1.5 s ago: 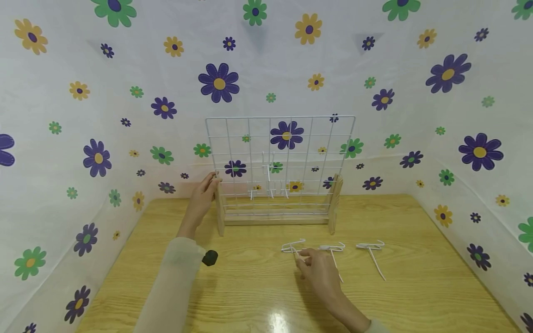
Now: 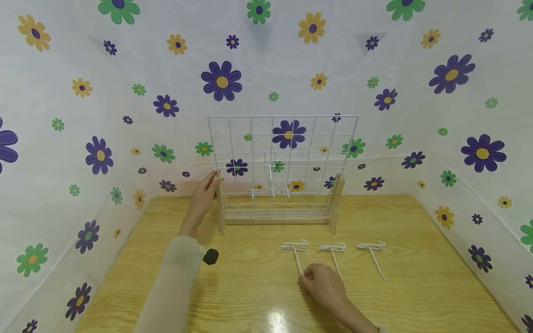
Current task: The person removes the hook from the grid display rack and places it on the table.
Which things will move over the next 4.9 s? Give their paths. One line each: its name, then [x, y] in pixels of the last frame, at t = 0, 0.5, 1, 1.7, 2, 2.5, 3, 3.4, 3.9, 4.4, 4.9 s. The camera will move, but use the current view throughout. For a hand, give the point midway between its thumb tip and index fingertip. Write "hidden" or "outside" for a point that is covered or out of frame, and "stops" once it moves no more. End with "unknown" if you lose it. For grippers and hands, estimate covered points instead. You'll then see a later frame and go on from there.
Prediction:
right hand: [301, 277] [300, 280] [300, 281] [299, 272] [298, 253] [288, 217] [275, 191] [270, 183] [268, 179] [274, 171] [282, 164]

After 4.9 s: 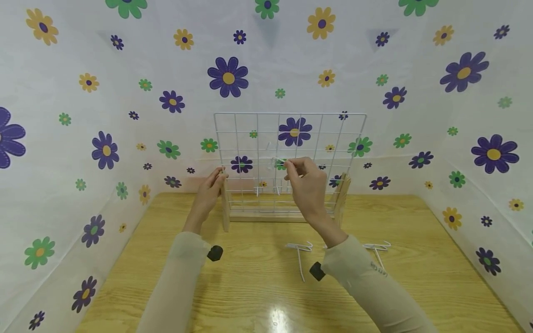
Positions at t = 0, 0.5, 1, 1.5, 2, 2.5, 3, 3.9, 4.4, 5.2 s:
long white wire hook: [279, 160] [285, 158] [298, 159] [310, 166] [313, 180] [305, 197] [292, 214] [272, 236] [268, 242] [266, 245]
right hand: [288, 163] [299, 163] [315, 170] [327, 178] [330, 193] [320, 209] [305, 224] [278, 243] [273, 246] [268, 253]

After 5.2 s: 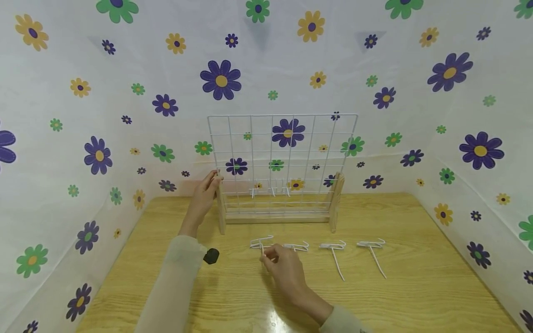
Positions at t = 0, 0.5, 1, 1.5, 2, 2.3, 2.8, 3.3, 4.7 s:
right hand: [264, 253] [264, 262] [265, 269] [265, 275] [266, 277] [266, 277] [271, 252] [284, 217] [288, 193]

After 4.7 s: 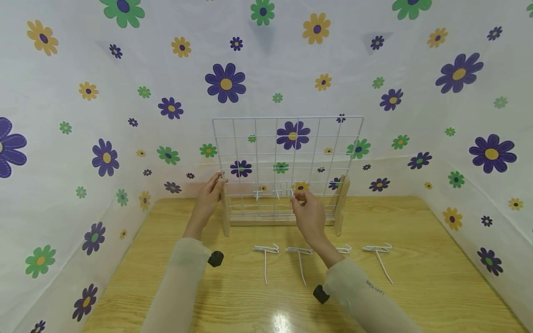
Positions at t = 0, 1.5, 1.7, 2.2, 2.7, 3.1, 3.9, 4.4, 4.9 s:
short white wire hook: [292, 192] [304, 184] [307, 185] [325, 195] [346, 210] [359, 221] [373, 237] [371, 257] [367, 266]
right hand: [293, 196] [308, 187] [312, 190] [330, 200] [352, 218] [365, 227] [378, 244] [373, 260] [371, 268]

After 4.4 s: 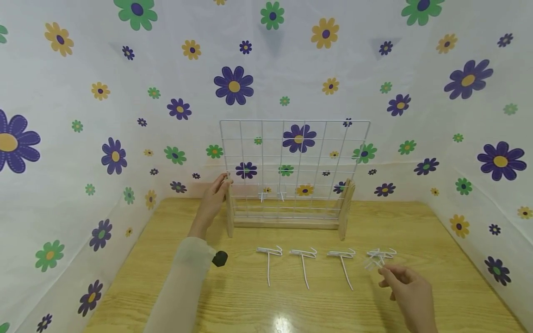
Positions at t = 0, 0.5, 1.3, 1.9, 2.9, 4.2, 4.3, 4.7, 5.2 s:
short white wire hook: [376, 262] [372, 271] [372, 277] stops
right hand: [378, 265] [376, 273] [376, 279] [376, 287] [376, 293] [362, 251] [356, 246] [336, 228] [314, 213]

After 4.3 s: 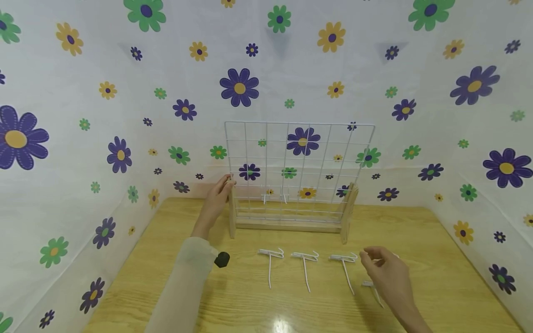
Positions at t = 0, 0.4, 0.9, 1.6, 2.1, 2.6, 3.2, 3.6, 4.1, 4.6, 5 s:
short white wire hook: [285, 197] [285, 197] [285, 197] [285, 197] [285, 197] [283, 198] [282, 191] [283, 189] [286, 189] [295, 191] [309, 193]
right hand: [359, 250] [339, 231] [317, 215] [293, 208] [285, 203] [282, 200] [285, 193] [288, 191] [291, 192] [300, 194] [317, 198]

